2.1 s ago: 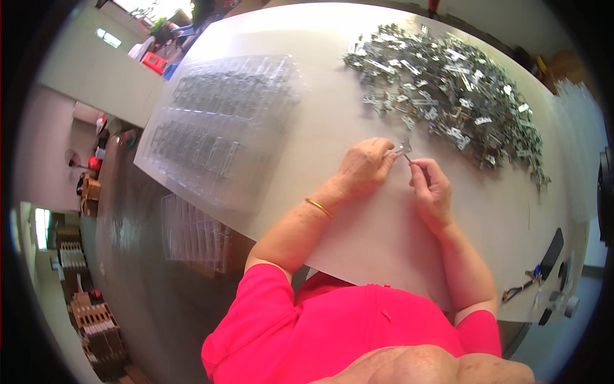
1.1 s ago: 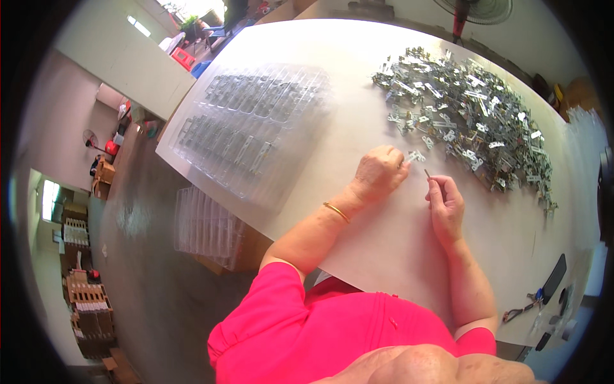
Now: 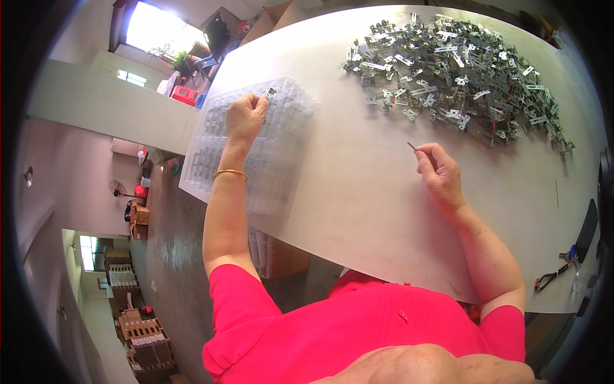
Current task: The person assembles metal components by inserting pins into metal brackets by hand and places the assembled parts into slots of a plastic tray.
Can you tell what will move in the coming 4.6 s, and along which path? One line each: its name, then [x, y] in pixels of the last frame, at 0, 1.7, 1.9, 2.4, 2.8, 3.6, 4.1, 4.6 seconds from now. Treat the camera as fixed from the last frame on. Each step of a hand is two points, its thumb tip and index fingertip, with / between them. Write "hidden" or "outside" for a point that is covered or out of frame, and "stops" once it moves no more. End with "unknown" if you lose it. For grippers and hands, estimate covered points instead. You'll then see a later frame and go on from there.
thin metal pin tool: [413, 147] [425, 135] [425, 133] [434, 126] [441, 123] [433, 130] [417, 143] [406, 159]
clear plastic slotted tray: [257, 252] [257, 252] [257, 252] [257, 252] [229, 249] [153, 282] [181, 173] [244, 111]
left hand: [266, 97]/[262, 105] [364, 359]/[353, 331] [261, 294]/[259, 285] [244, 240]/[241, 239] [268, 246]/[262, 246] [169, 269]/[171, 274] [192, 199]/[186, 203] [197, 177]/[189, 183]
right hand: [419, 154]/[418, 154] [430, 144]/[427, 143] [433, 142]/[429, 141] [440, 136]/[437, 133] [445, 133]/[442, 129] [438, 140]/[433, 137] [423, 150]/[420, 150] [415, 165]/[414, 165]

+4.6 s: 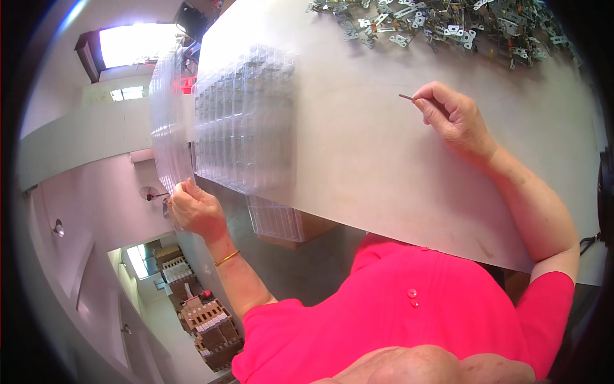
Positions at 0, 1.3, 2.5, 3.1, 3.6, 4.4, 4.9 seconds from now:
thin metal pin tool: [407, 98] [409, 103] [412, 101] [416, 99] [430, 91] [432, 89] [425, 95]
clear plastic slotted tray: [173, 120] [219, 124] [218, 126] [212, 129] [244, 111] [241, 108] [219, 117]
left hand: [188, 178]/[184, 186] [224, 173]/[220, 179] [248, 167]/[238, 169] [231, 175]/[218, 172] [218, 196]/[224, 187] [238, 168]/[242, 152] [197, 181]/[203, 175]
right hand: [419, 104]/[418, 104] [422, 109]/[422, 108] [424, 108]/[423, 107] [427, 106]/[426, 105] [437, 98]/[433, 97] [440, 95]/[436, 95] [434, 100]/[431, 98]

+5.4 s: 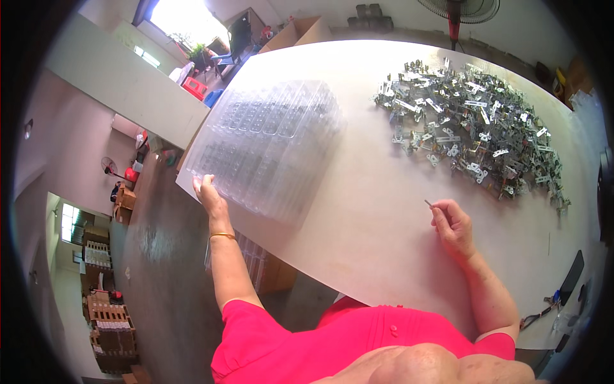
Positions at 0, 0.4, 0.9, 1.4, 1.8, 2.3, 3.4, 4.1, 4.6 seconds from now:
small metal bracket: hidden hidden hidden hidden hidden hidden [439, 150] [424, 151] [432, 176]
left hand: [210, 175]/[197, 174] [209, 179]/[199, 176] [247, 186]/[234, 175] [393, 165]/[394, 154] [423, 161]/[418, 141] [427, 154]/[419, 130] [431, 163]/[428, 161] [406, 140]/[411, 144] [419, 151]/[422, 155]

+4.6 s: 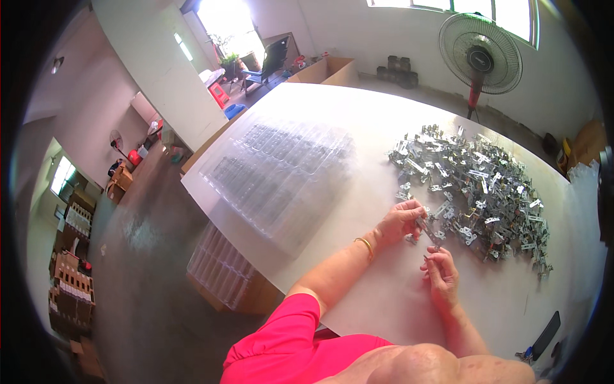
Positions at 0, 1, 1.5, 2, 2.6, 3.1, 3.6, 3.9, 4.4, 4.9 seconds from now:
small metal bracket: [427, 232] [426, 237] [425, 237] [424, 239] [426, 239] [431, 237] [431, 241] [434, 245] [434, 259] [431, 263]
left hand: [419, 208]/[421, 212] [423, 213]/[424, 219] [422, 213]/[424, 218] [423, 214]/[424, 219] [424, 213]/[424, 219] [430, 212]/[430, 217] [425, 220]/[424, 226] [421, 234]/[421, 238] [431, 262]/[430, 256] [429, 267]/[432, 256]
right hand: [429, 262]/[428, 258] [427, 265]/[425, 262] [426, 265]/[424, 263] [427, 265]/[424, 263] [427, 264]/[425, 263] [433, 260]/[431, 258] [439, 258]/[435, 258] [452, 253]/[448, 253] [446, 263]/[443, 264] [448, 262]/[444, 264]

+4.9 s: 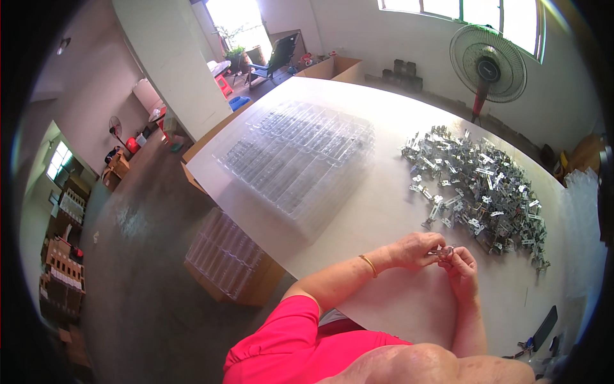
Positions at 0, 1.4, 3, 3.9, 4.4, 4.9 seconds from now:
small metal bracket: [440, 253] [434, 238] [440, 242] [444, 247] [445, 252] [440, 256]
left hand: [438, 257]/[441, 247] [433, 235]/[431, 243] [439, 242]/[433, 246] [441, 246]/[435, 250] [441, 251]/[433, 251] [441, 260]/[435, 255]

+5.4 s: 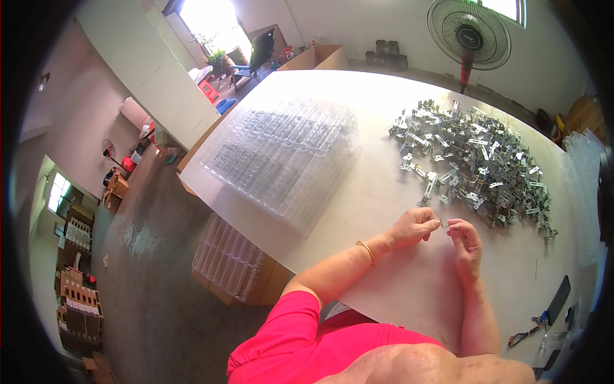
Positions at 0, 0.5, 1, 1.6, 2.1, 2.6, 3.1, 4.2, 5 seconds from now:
small metal bracket: [440, 223] [430, 232] [447, 219] [444, 218] [433, 218] [434, 219] [433, 220] [441, 230] [445, 229]
left hand: [440, 221]/[434, 228] [437, 213]/[441, 228] [437, 217]/[448, 203] [440, 220]/[440, 215] [437, 216]/[436, 218] [435, 212]/[434, 219] [434, 215]/[431, 220] [442, 233]/[438, 224] [444, 230]/[442, 227]

